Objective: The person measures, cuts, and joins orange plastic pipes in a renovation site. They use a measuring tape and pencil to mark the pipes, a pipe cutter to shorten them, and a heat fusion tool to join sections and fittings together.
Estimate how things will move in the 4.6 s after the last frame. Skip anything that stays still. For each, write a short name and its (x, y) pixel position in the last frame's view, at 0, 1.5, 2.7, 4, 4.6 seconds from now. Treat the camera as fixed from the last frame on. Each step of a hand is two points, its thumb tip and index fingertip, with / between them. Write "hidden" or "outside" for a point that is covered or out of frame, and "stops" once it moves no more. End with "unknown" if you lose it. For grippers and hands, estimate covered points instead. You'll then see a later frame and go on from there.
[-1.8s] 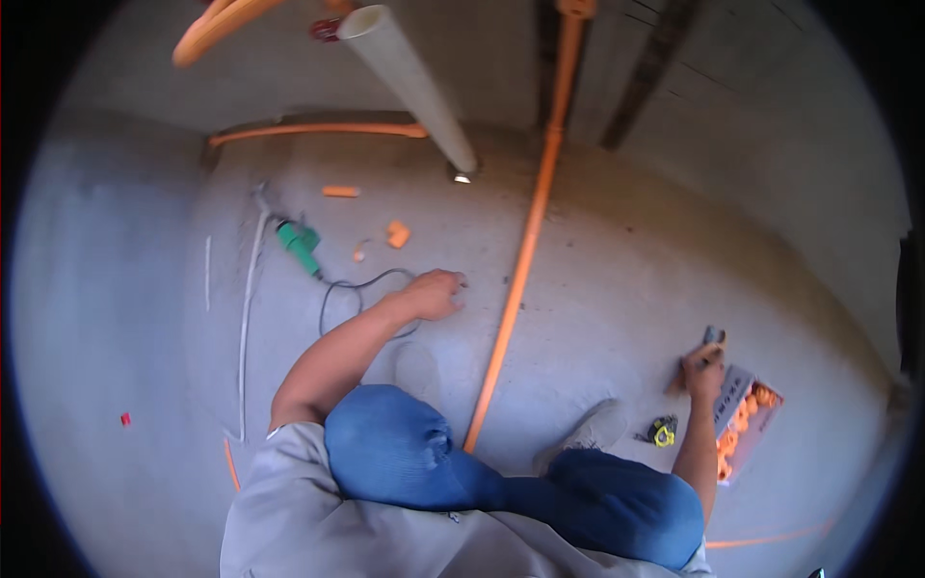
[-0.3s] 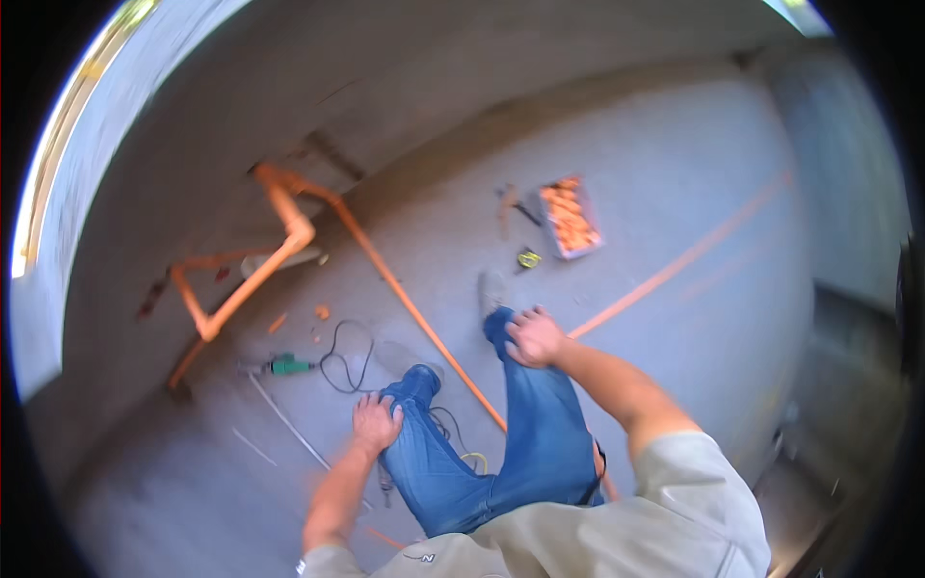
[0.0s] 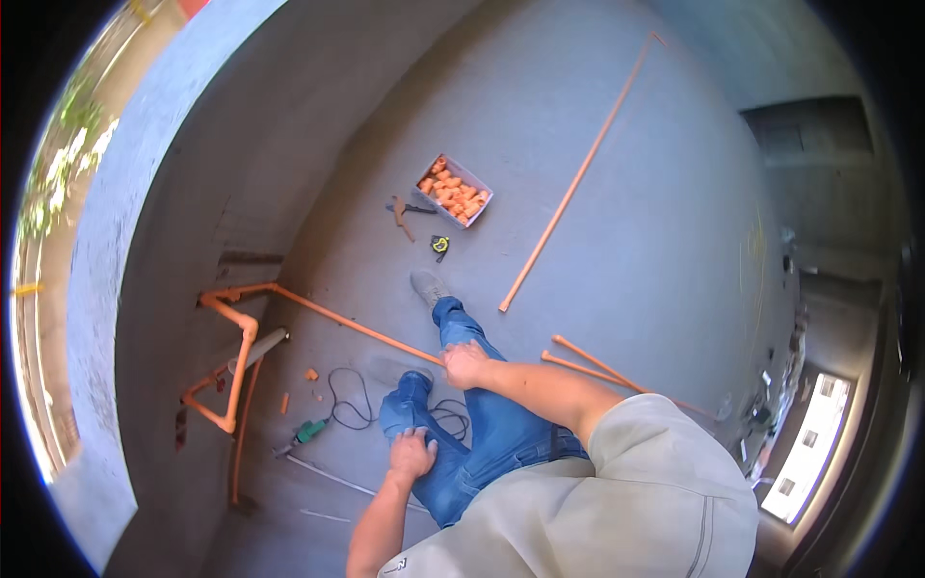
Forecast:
long orange pipe with tee fitting: (582, 171) (582, 171) (582, 171) (579, 148) (634, 126)
left hand: (428, 442)/(417, 430) (468, 272)/(456, 263) (615, 105)/(604, 104) (622, 75)/(604, 65) (637, 64)/(622, 58)
right hand: (446, 372)/(444, 358) (585, 375)/(582, 379) (606, 309)/(601, 312) (597, 122)/(599, 127) (671, 129)/(669, 136)

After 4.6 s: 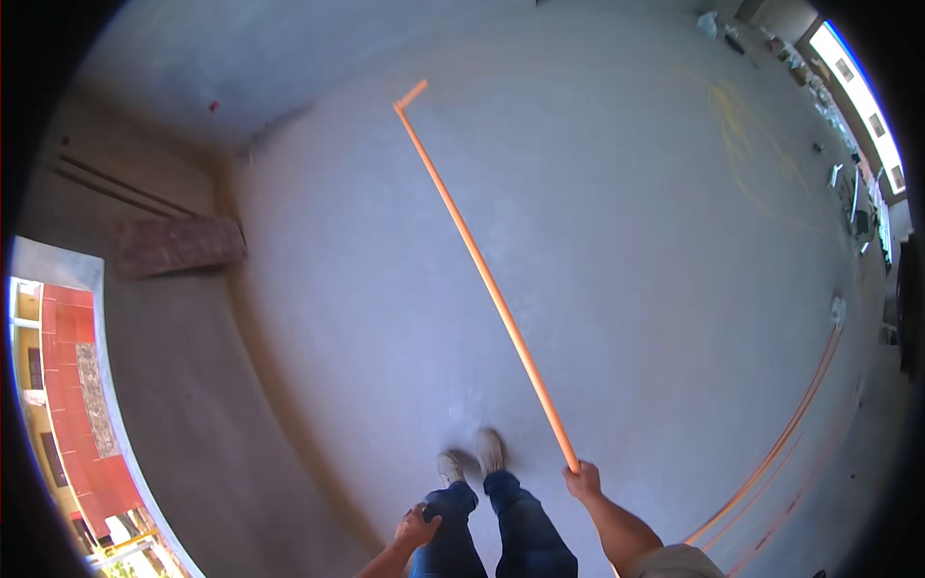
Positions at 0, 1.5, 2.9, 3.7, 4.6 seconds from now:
long orange pipe with tee fitting: (520, 347) (677, 92) outside outside outside
left hand: (438, 515)/(420, 499) (566, 115)/(552, 121) outside outside outside
right hand: (561, 462)/(567, 465) (752, 128)/(755, 139) unknown

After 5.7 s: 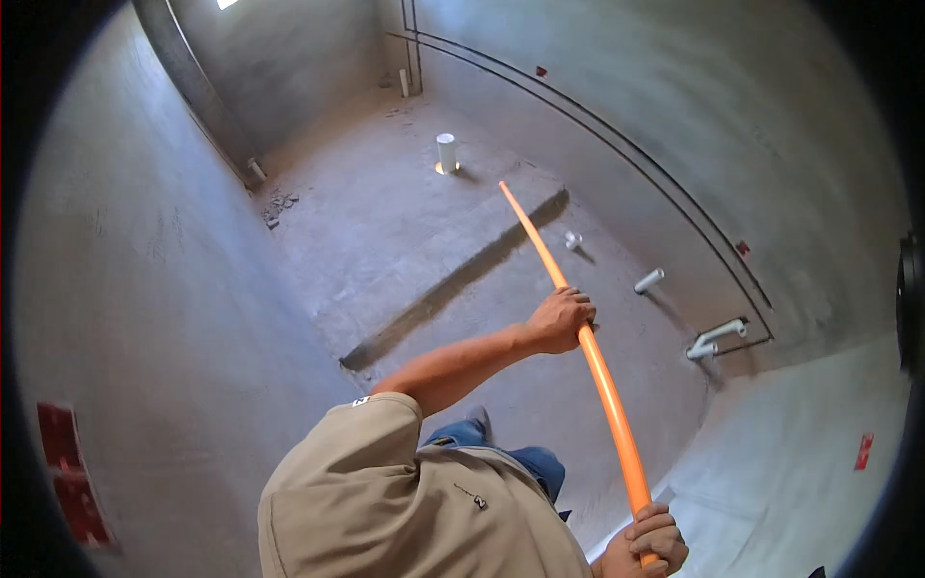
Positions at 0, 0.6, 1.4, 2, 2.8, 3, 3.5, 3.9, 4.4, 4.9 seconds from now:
long orange pipe with tee fitting: (604, 383) (545, 91) (383, 4) outside outside outside outside outside outside outside
left hand: (593, 329)/(583, 322) (422, 237)/(419, 229) (325, 152)/(323, 157) (322, 125)/(319, 130) (327, 69)/(326, 73) (336, 59)/(335, 63) (367, 5)/(369, 6) outside outside (390, 6)/(389, 9)
right hand: (663, 569)/(647, 543) (599, 105)/(588, 115) outside outside outside outside outside (388, 18)/(393, 17) outside outside

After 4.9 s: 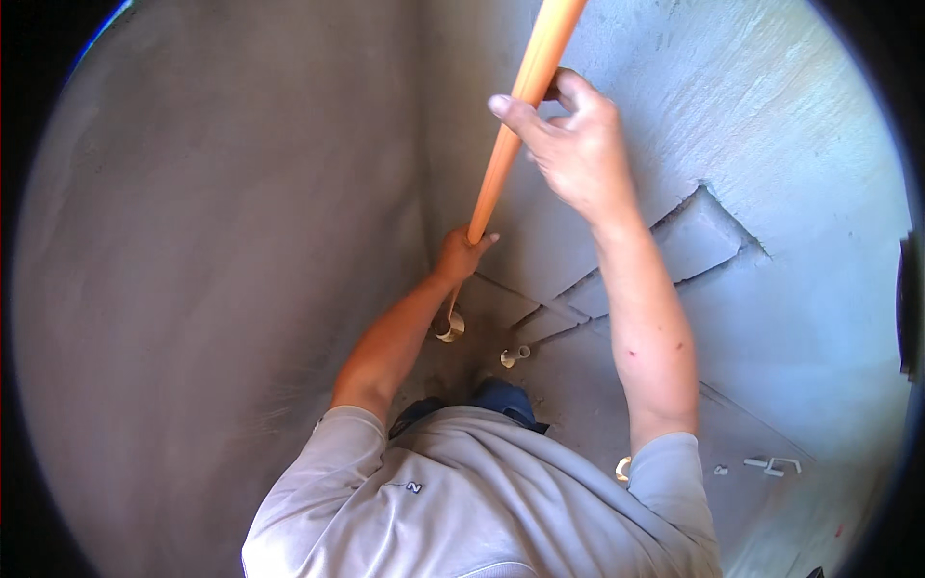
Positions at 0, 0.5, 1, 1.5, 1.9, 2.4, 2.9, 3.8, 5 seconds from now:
long orange pipe with tee fitting: (499, 166) (454, 162) (454, 166) (437, 198) (443, 203) (445, 232) (452, 257) (449, 278) (450, 280)
left hand: (500, 233)/(486, 237) (454, 120)/(442, 82) (475, 166)/(465, 180) (462, 216)/(452, 231) (455, 234)/(445, 247) (452, 246)/(444, 244) stops
right hand: (504, 91)/(529, 81) (443, 182)/(456, 180) (457, 258)/(463, 241) (518, 319)/(521, 310) (588, 194)/(548, 183) (523, 233)/(509, 227) (509, 262)/(501, 262) (491, 260)/(483, 266) (482, 252)/(471, 257)

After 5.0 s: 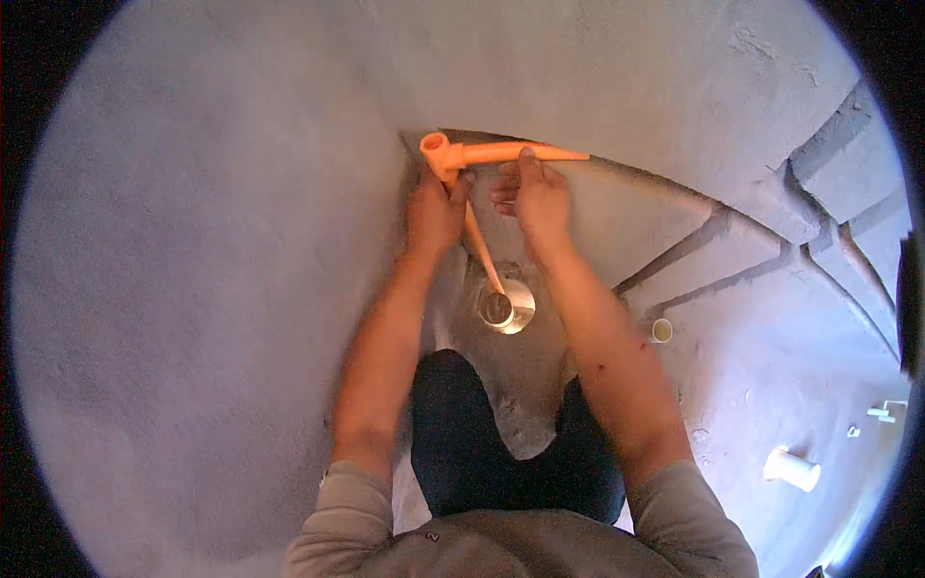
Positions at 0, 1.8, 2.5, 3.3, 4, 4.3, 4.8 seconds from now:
left hand: (466, 176)/(446, 162) (475, 175)/(459, 169) (475, 194)/(456, 170) (477, 378)/(469, 361) (469, 383)/(463, 359) (482, 393)/(474, 370) (524, 484)/(521, 462)
right hand: (525, 145)/(503, 168) (519, 144)/(497, 165) (498, 153)/(481, 171) (460, 306)/(472, 285) (584, 418)/(583, 379) (582, 427)/(575, 399) (584, 446)/(579, 426)

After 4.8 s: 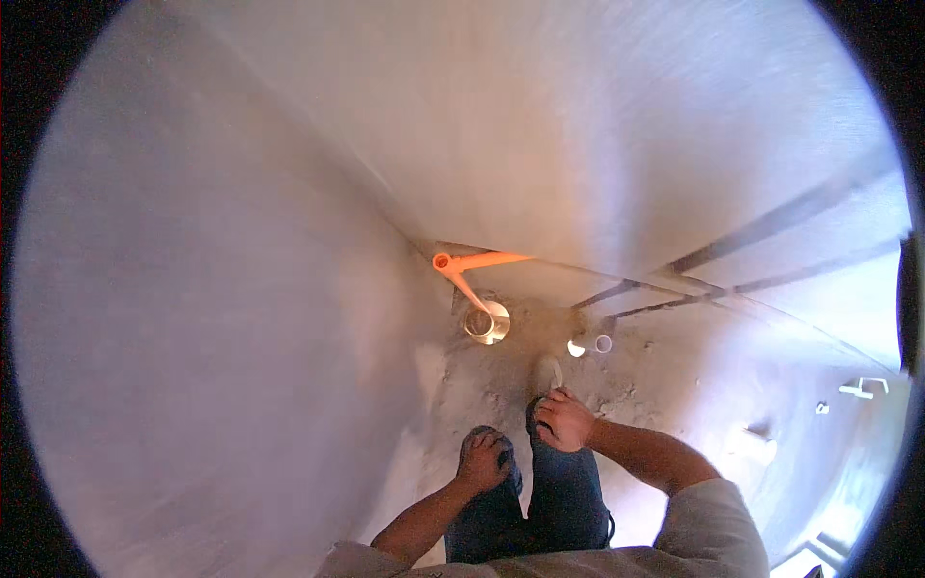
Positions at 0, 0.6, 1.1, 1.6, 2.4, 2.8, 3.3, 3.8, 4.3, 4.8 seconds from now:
left hand: (506, 460)/(502, 444) outside/(478, 566) outside outside outside outside outside outside outside unknown
right hand: (541, 432)/(537, 419) (601, 572)/(607, 559) outside outside outside outside outside outside outside outside

